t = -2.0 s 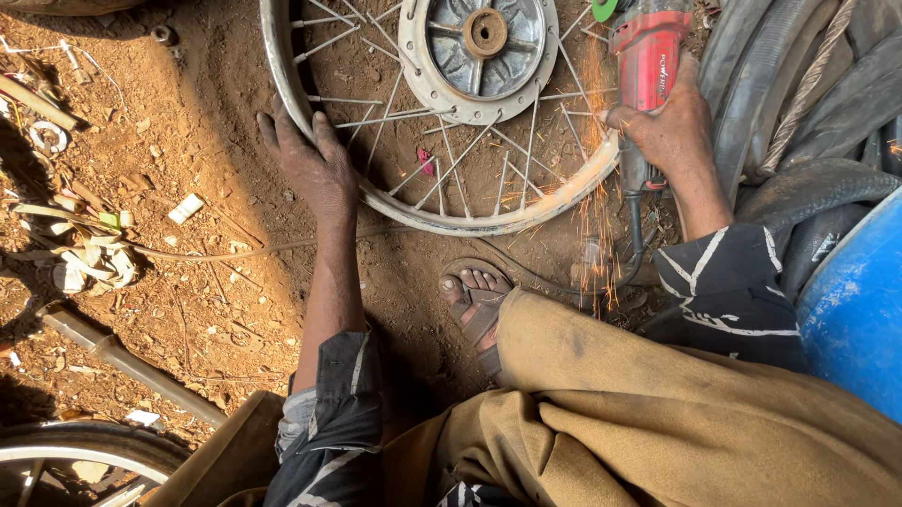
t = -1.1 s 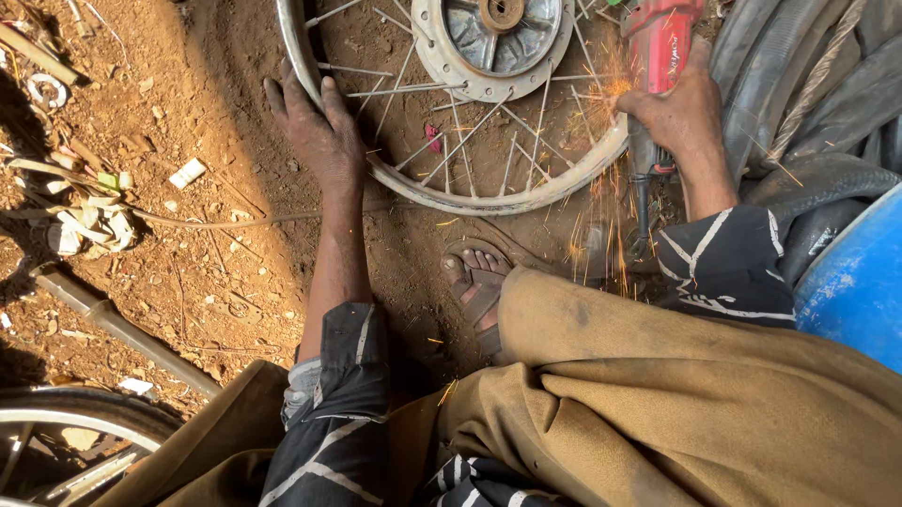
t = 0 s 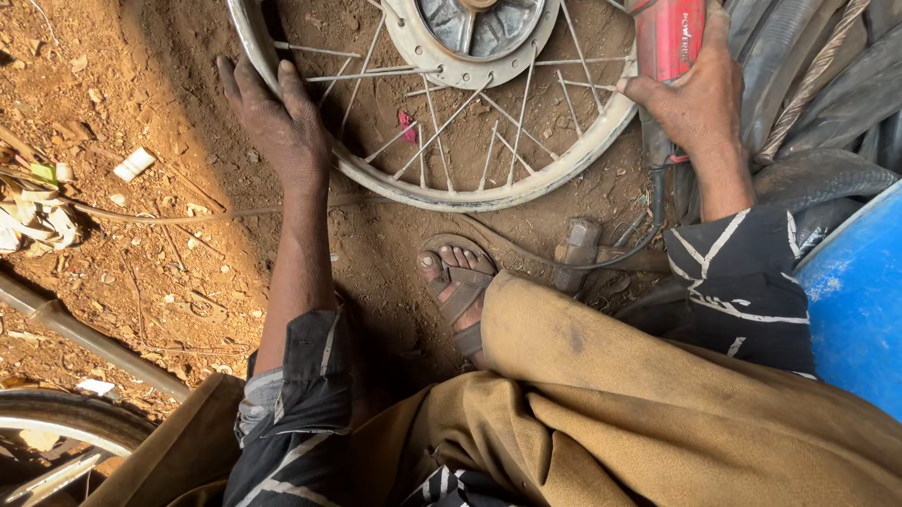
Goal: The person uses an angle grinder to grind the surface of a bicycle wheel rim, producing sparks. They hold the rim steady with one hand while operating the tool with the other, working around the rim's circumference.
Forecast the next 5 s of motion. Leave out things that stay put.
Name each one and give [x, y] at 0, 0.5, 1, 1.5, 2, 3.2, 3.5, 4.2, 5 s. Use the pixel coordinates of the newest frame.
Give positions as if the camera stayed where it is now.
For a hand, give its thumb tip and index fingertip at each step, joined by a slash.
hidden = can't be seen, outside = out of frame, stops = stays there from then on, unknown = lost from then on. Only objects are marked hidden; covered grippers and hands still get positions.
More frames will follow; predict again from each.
spoked metal wheel rim with hub: [459, 3] [455, 9] [455, 4] outside outside [468, 3] outside outside outside
left hand: [283, 69]/[255, 54] [281, 69]/[251, 52] [280, 69]/[250, 53] [276, 66]/[248, 48] [251, 6]/outside [289, 69]/[271, 60] [288, 67]/[263, 56] stops
right hand: [629, 89]/[702, 8] [628, 90]/[702, 7] [628, 88]/[700, 2] [626, 81]/[687, 6] [624, 103]/[696, 32] [621, 89]/[680, 33] stops

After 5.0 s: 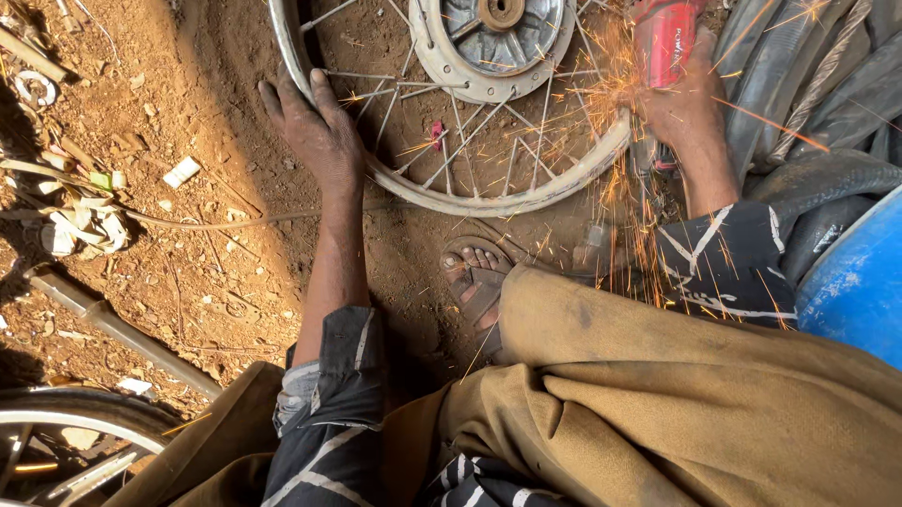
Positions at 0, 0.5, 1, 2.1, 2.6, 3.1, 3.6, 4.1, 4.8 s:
red angle grinder with green disc: [662, 54] [655, 54] [657, 67] [718, 105] [705, 127] [684, 66] [670, 48] [663, 39] [656, 36]
spoked metal wheel rim with hub: [483, 14] [478, 19] [485, 13] [533, 13] [533, 13] [487, 12] [482, 7] outside outside
left hand: [315, 81]/[296, 68] [311, 81]/[286, 65] [317, 80]/[298, 67] [498, 124]/[486, 85] [612, 173]/[604, 113] [349, 85]/[275, 55] [321, 75]/[292, 59] [324, 78]/[287, 59] [321, 76]/[297, 62]
right hand: [622, 98]/[683, 40] [622, 98]/[673, 40] [618, 111]/[683, 45] [673, 131]/[716, 94] [665, 147]/[712, 110] [642, 101]/[686, 55] [625, 80]/[674, 27] [618, 76]/[668, 23] [613, 75]/[662, 21]

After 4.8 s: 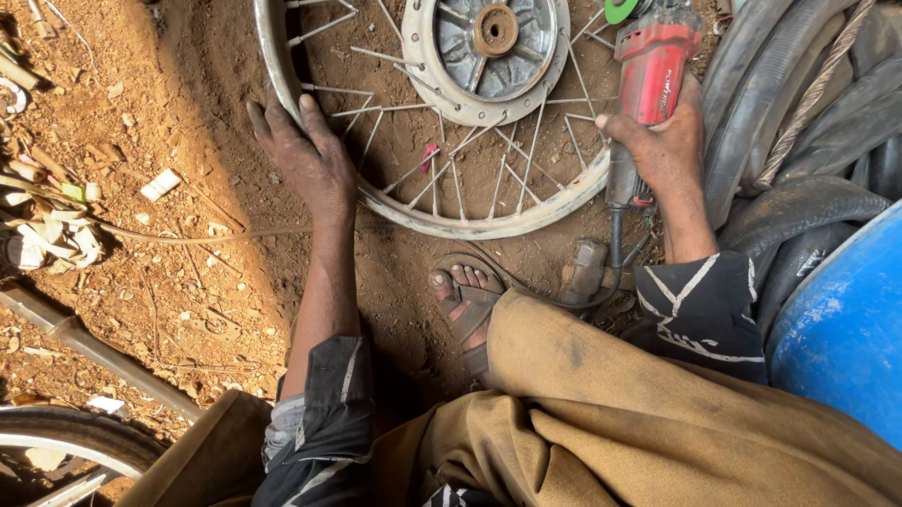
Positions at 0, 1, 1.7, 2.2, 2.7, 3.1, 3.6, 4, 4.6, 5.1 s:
red angle grinder with green disc: [648, 87] [646, 90] [645, 87] [653, 74] [700, 120] [673, 107] [677, 72] [663, 91] [719, 105] [668, 89]
spoked metal wheel rim with hub: [474, 34] [476, 37] [476, 36] [482, 19] [474, 40] [467, 45] [455, 29] [457, 23] [465, 28] [459, 17]
left hand: [305, 106]/[280, 89] [305, 103]/[275, 85] [304, 103]/[272, 86] [307, 100]/[280, 88] [309, 112]/[270, 92] [305, 116]/[264, 93] [273, 57]/[233, 16] [278, 42]/[256, 14] [622, 147]/[613, 71] [447, 114]/[431, 63]
right hand: [604, 122]/[655, 72] [605, 120]/[653, 80] [606, 126]/[657, 83] [601, 121]/[647, 80] [646, 160]/[706, 103] [632, 152]/[692, 85] [638, 121]/[682, 52] [625, 136]/[677, 65] [672, 136]/[727, 85] [626, 140]/[678, 80]

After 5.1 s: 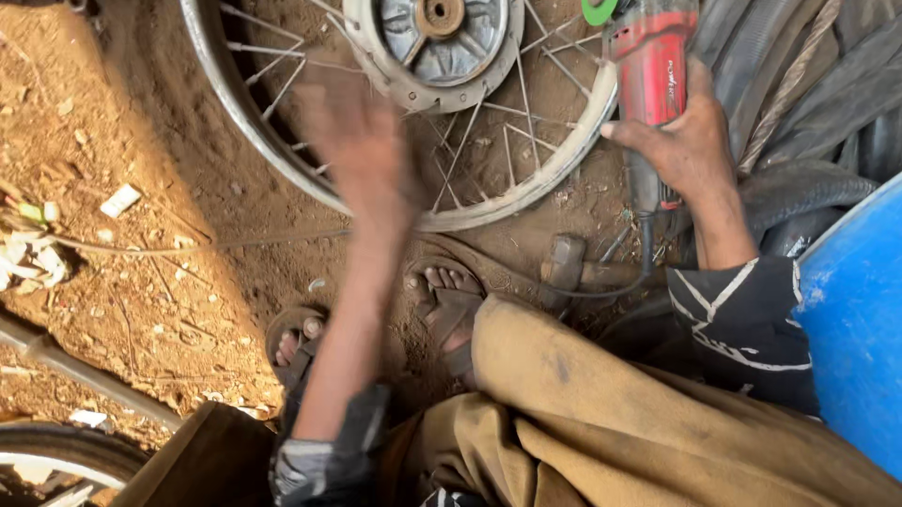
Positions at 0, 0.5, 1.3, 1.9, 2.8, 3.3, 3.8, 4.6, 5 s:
red angle grinder with green disc: [651, 82] [643, 81] [633, 77] [636, 73] [662, 170] [669, 143] [660, 91] [643, 71] [641, 65]
spoked metal wheel rim with hub: [420, 17] [424, 14] [426, 15] [421, 15] [442, 16] [446, 25] [452, 27] [458, 29] [459, 25]
left hand: [417, 122]/[393, 70] [281, 120]/[221, 101] [269, 106]/[243, 102] [263, 108]/[239, 101] outside [293, 91]/[204, 61] [302, 133]/[243, 116] [292, 127]/[265, 114] [291, 128]/[264, 113]
right hand: [609, 139]/[661, 71] [606, 134]/[663, 54] [603, 134]/[664, 57] [605, 134]/[659, 65] [620, 194]/[667, 153] [626, 174]/[671, 134] [618, 129]/[671, 76] [601, 109]/[658, 49] [601, 107]/[657, 50]

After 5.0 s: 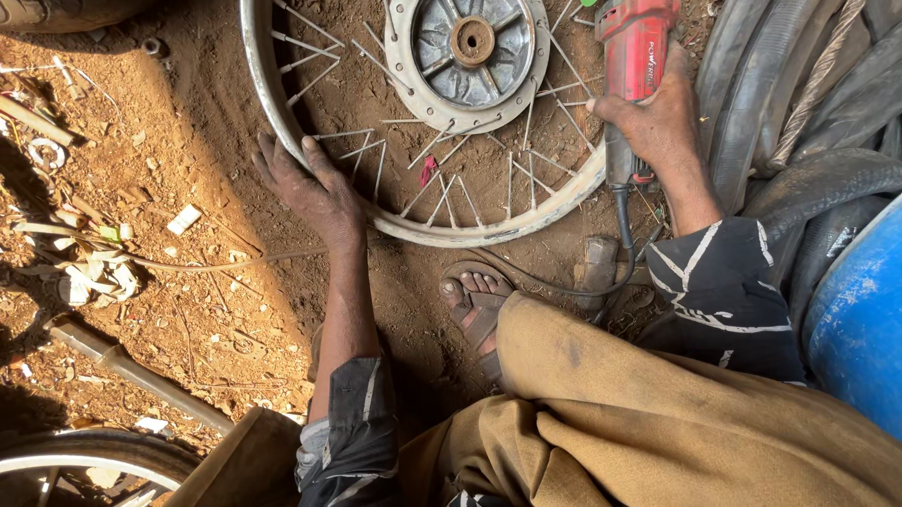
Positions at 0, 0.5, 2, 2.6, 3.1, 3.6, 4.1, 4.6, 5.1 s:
red angle grinder with green disc: [633, 62] [636, 61] [626, 59] [623, 44] [677, 106] [649, 62] [630, 52] [627, 46] [629, 43]
spoked metal wheel rim with hub: [454, 42] [456, 40] [453, 40] [454, 27] [448, 49] [445, 33] stops
left hand: [309, 146]/[286, 135] [306, 143]/[285, 135] [303, 148]/[275, 131] [306, 149]/[280, 135] [256, 36]/[229, 7] [316, 151]/[272, 141] [310, 147]/[278, 142] stops
right hand: [597, 105]/[648, 47] [603, 107]/[660, 44] [594, 105]/[656, 43] [594, 97]/[656, 36] [628, 125]/[684, 79] [607, 101]/[664, 36] [593, 94]/[656, 22] [595, 94]/[659, 22] [599, 91]/[665, 16]

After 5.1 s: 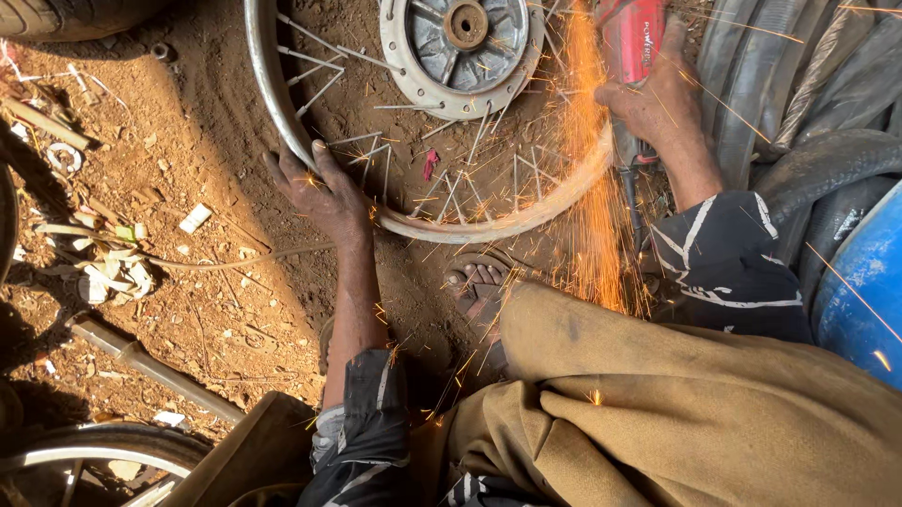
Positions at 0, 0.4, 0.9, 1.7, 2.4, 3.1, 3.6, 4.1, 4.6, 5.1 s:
red angle grinder with green disc: [633, 45] [629, 48] [699, 26] [656, 40] [652, 21] [655, 1] [656, 4] [659, 7] [653, 7] [678, 36]
spoked metal wheel rim with hub: [451, 31] [453, 35] [459, 26] [444, 41] [449, 44] [450, 37] [446, 36] [445, 36] [433, 54] [444, 49]
left hand: [316, 145]/[286, 139] [315, 145]/[285, 138] [316, 139]/[271, 127] [314, 147]/[279, 137] stops
right hand: [604, 92]/[668, 18] [604, 91]/[659, 20] [642, 78]/[708, 10] [625, 92]/[663, 26] [630, 79]/outside [640, 68]/outside [633, 75]/outside [629, 73]/outside [642, 82]/[664, 39] [645, 101]/[686, 24]

